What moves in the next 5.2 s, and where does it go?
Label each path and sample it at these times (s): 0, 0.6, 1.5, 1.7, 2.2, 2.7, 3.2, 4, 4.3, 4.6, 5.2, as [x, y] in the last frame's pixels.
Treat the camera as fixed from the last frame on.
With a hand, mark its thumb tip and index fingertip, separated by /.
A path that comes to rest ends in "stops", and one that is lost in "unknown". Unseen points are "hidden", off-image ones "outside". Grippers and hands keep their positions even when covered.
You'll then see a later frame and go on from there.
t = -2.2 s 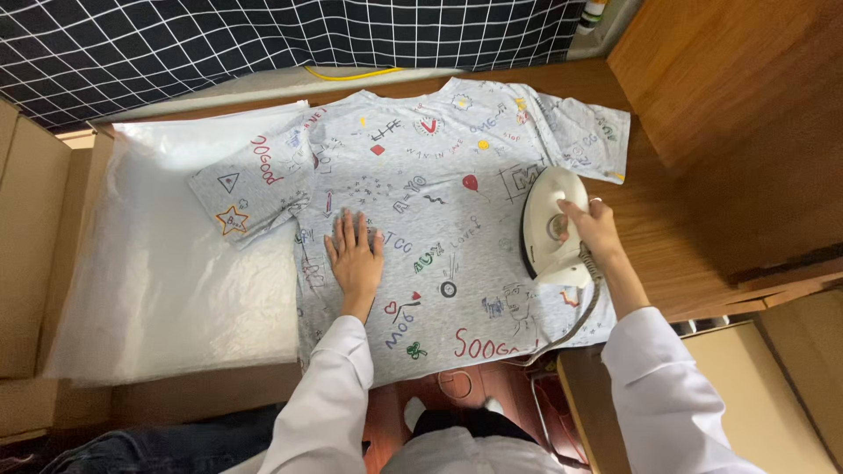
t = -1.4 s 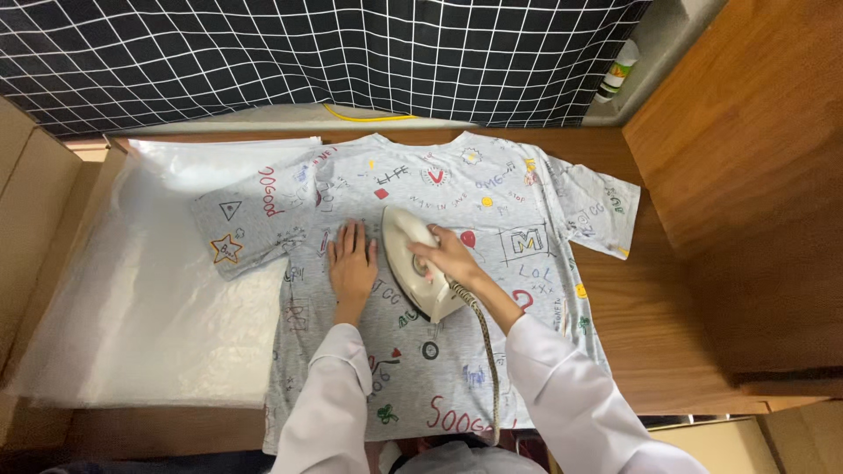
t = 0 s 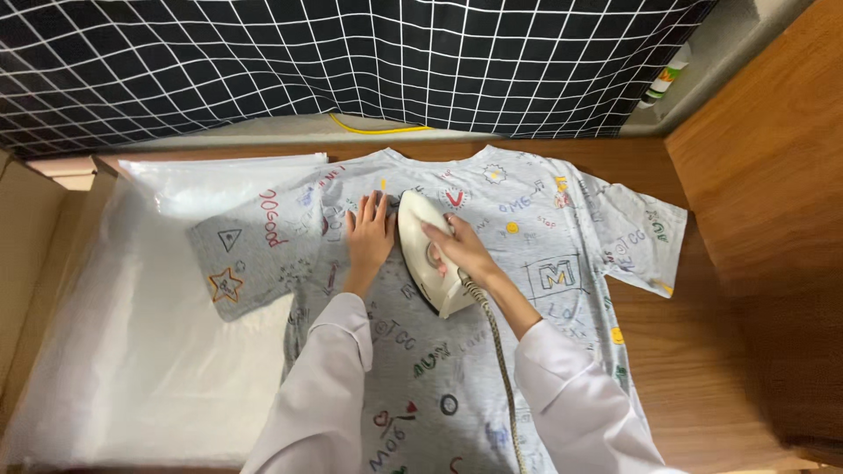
white corded clothes iron: [433, 254] [522, 219] [509, 220] [524, 209] [546, 233] [655, 280] [665, 243] [688, 242] [708, 249] [698, 253] [669, 235]
left hand: [395, 215]/[386, 196] [392, 214]/[383, 194] [463, 211]/[456, 188] [463, 211]/[454, 188] [464, 210]/[455, 188] [555, 226]/[547, 204] [583, 216]/[569, 194] [574, 217]/[573, 198] stops
right hand: [423, 224]/[430, 226] [516, 185]/[539, 202] [507, 187]/[513, 197] [527, 176]/[533, 186] [558, 196]/[569, 209] [653, 255]/[660, 251] [652, 213]/[648, 214] [689, 211]/[691, 218] [707, 217]/[707, 227] [692, 223]/[692, 229] [661, 209]/[664, 212]

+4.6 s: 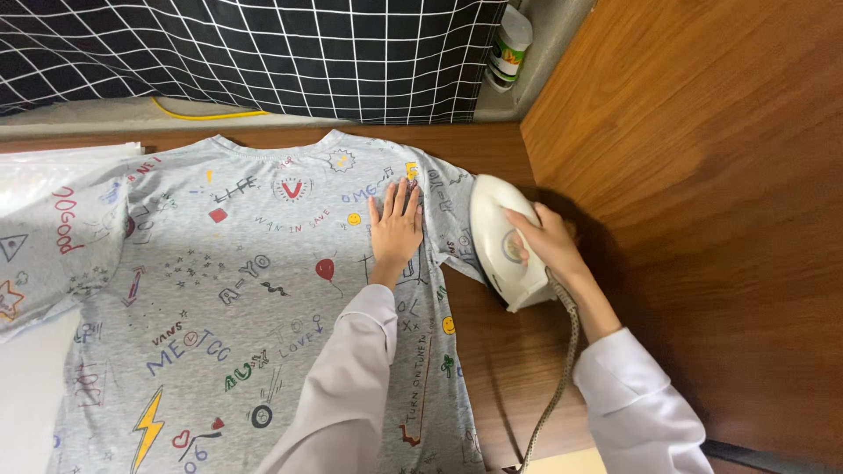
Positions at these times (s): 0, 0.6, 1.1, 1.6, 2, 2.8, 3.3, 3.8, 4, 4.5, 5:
white corded clothes iron: [510, 244] [499, 224] [524, 260] [522, 333] [539, 371] [566, 415] stops
gray doodle-print T-shirt: [271, 309] [271, 309] [271, 309] [271, 309] [271, 309] [271, 309] [278, 317] [258, 351] [268, 326] [282, 288] [282, 288]
left hand: [419, 208]/[418, 188] [418, 207]/[419, 186] [420, 206]/[419, 187] [331, 279]/[338, 267] [271, 342]/[282, 328] [117, 469]/[121, 454] [108, 469]/[96, 464] [30, 413]/[40, 418] [36, 354]/[40, 363] [119, 330]/[103, 321] [165, 368]/[147, 342]
right hand: [507, 212]/[515, 217] [493, 197]/[503, 200] [531, 235]/[537, 242] [537, 338]/[543, 350] [540, 404]/[566, 413] [490, 422]/[533, 422] [473, 389]/[487, 383] [477, 386]/[484, 377] [468, 334]/[465, 331] [389, 296]/[395, 288] [379, 336]/[395, 306]

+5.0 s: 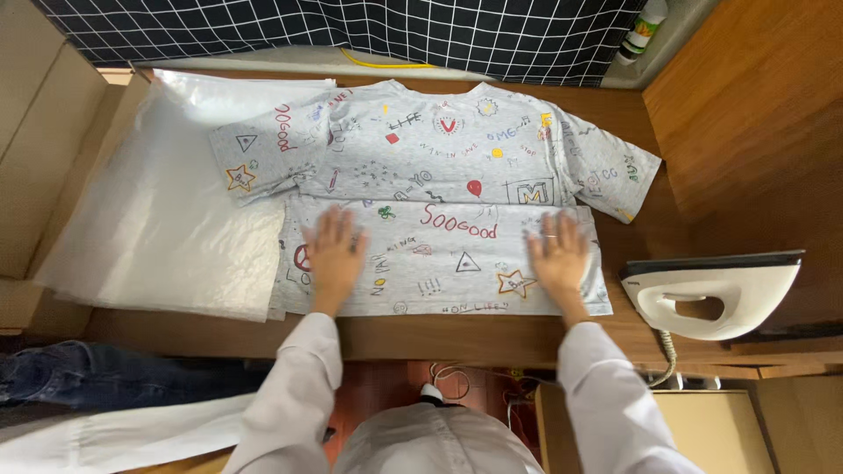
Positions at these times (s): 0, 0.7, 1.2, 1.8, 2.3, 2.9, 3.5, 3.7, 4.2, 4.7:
white corded clothes iron: [711, 294] [711, 294] [710, 291] [557, 287] [446, 269] [527, 261] [592, 286] [528, 298] [599, 304] [526, 345]
left hand: [365, 234]/[351, 214] [412, 269]/[408, 247] [416, 273]/[408, 249] [408, 259]/[407, 243] [406, 225]/[406, 207] [416, 229]/[410, 205] [415, 235]/[407, 214] [421, 253]/[413, 234] [428, 259]/[417, 237] [413, 269]/[408, 252]
right hand: [528, 236]/[543, 213] [644, 324]/[673, 326] [696, 307]/[696, 318] [552, 254]/[552, 255] [431, 235]/[437, 238] [524, 227]/[530, 232] [575, 245]/[584, 251] [509, 263]/[517, 263] [585, 258]/[591, 266] [502, 293]/[509, 298]

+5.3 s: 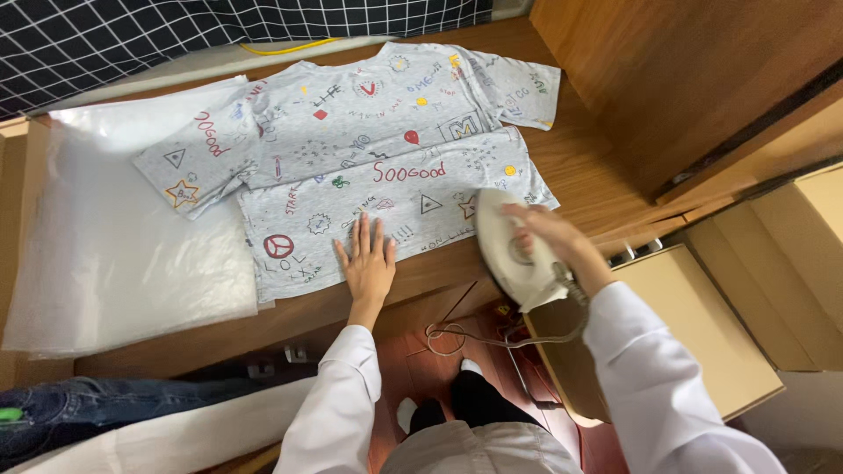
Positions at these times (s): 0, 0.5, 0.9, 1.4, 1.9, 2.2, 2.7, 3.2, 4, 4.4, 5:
white corded clothes iron: [516, 249] [565, 239] [475, 208] [423, 210] [340, 228] [275, 251] [387, 225] [357, 262] [284, 311] [304, 312] [316, 291]
left hand: [392, 241]/[380, 221] [386, 234]/[373, 218] [462, 169]/[467, 188] [436, 195]/[425, 194] [342, 206]/[333, 212] [277, 229]/[269, 239] [392, 206]/[388, 212] [361, 242]/[352, 247] [284, 295]/[278, 298] [304, 291]/[297, 297] [326, 283]/[318, 285]
right hand: [500, 207]/[508, 222] [548, 192]/[553, 206] [487, 144]/[456, 173] [452, 166]/[447, 164] [449, 193]/[447, 171] [448, 195]/[447, 172] [439, 217]/[432, 197] [422, 234]/[426, 205] [410, 254]/[408, 229] [400, 270]/[395, 242] [370, 272]/[355, 269]

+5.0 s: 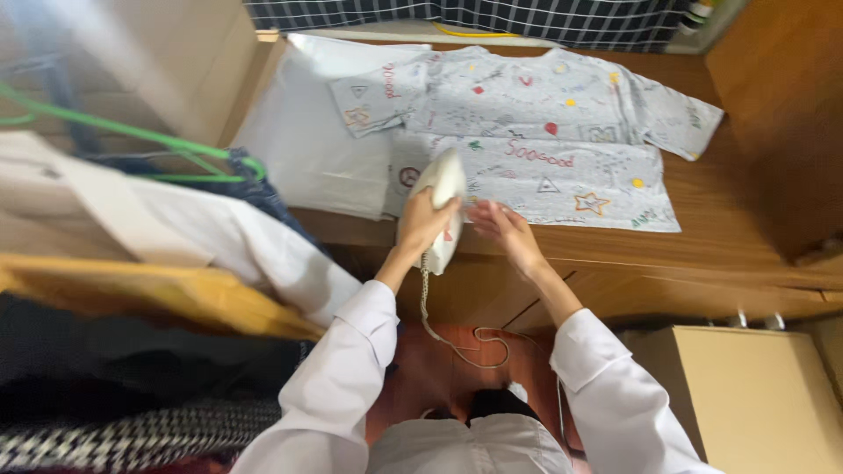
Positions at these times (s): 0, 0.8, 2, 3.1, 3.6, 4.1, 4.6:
white corded clothes iron: [437, 211] [754, 191] [791, 159] [760, 171] stops
gray doodle-print T-shirt: [515, 140] [515, 140] [515, 140] [525, 137] [530, 170] [522, 183] [522, 163]
left hand: [454, 198]/[444, 203] [496, 172]/[494, 172] [466, 176]/[467, 172] [405, 159]/[400, 168] [389, 220]/[388, 223] [394, 264]/[385, 266] [370, 208]/[372, 215]
right hand: [493, 203]/[477, 202] [816, 177]/[780, 197] [767, 189]/[802, 186] [678, 170]/[683, 187] [719, 240]/[711, 247] [667, 285]/[665, 291] [705, 232]/[709, 241]

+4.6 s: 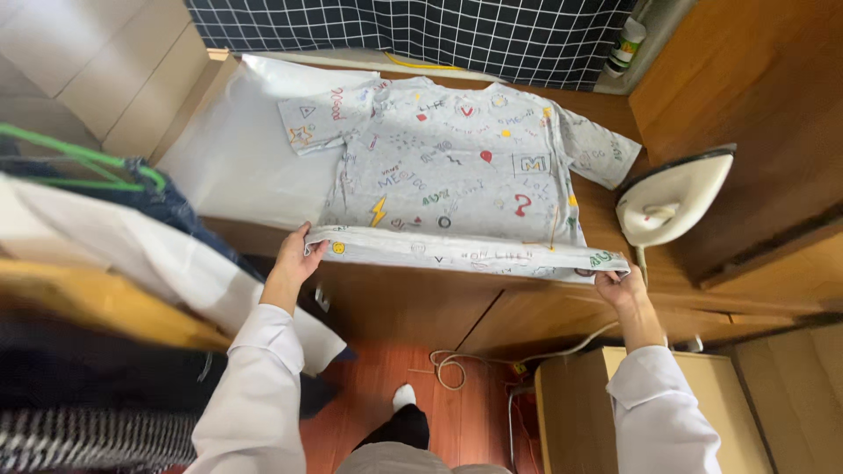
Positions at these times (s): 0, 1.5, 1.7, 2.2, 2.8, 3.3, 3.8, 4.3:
gray doodle-print T-shirt: [450, 182] [447, 144] [446, 145] [446, 145] [453, 140] [440, 135] [437, 139] [451, 144]
left hand: [306, 222]/[311, 229] [362, 151]/[361, 148] [372, 161]/[370, 156] [319, 162]/[317, 162] [296, 128]/[280, 136] [315, 104]/[304, 103] [319, 111]/[321, 116] [351, 172]/[344, 176]
right hand: [619, 250]/[622, 258] [542, 178]/[550, 171] [517, 187]/[529, 175] [427, 157]/[429, 145] [371, 121]/[369, 118] [337, 94]/[338, 103] [341, 101]/[346, 101] [386, 91]/[389, 87]

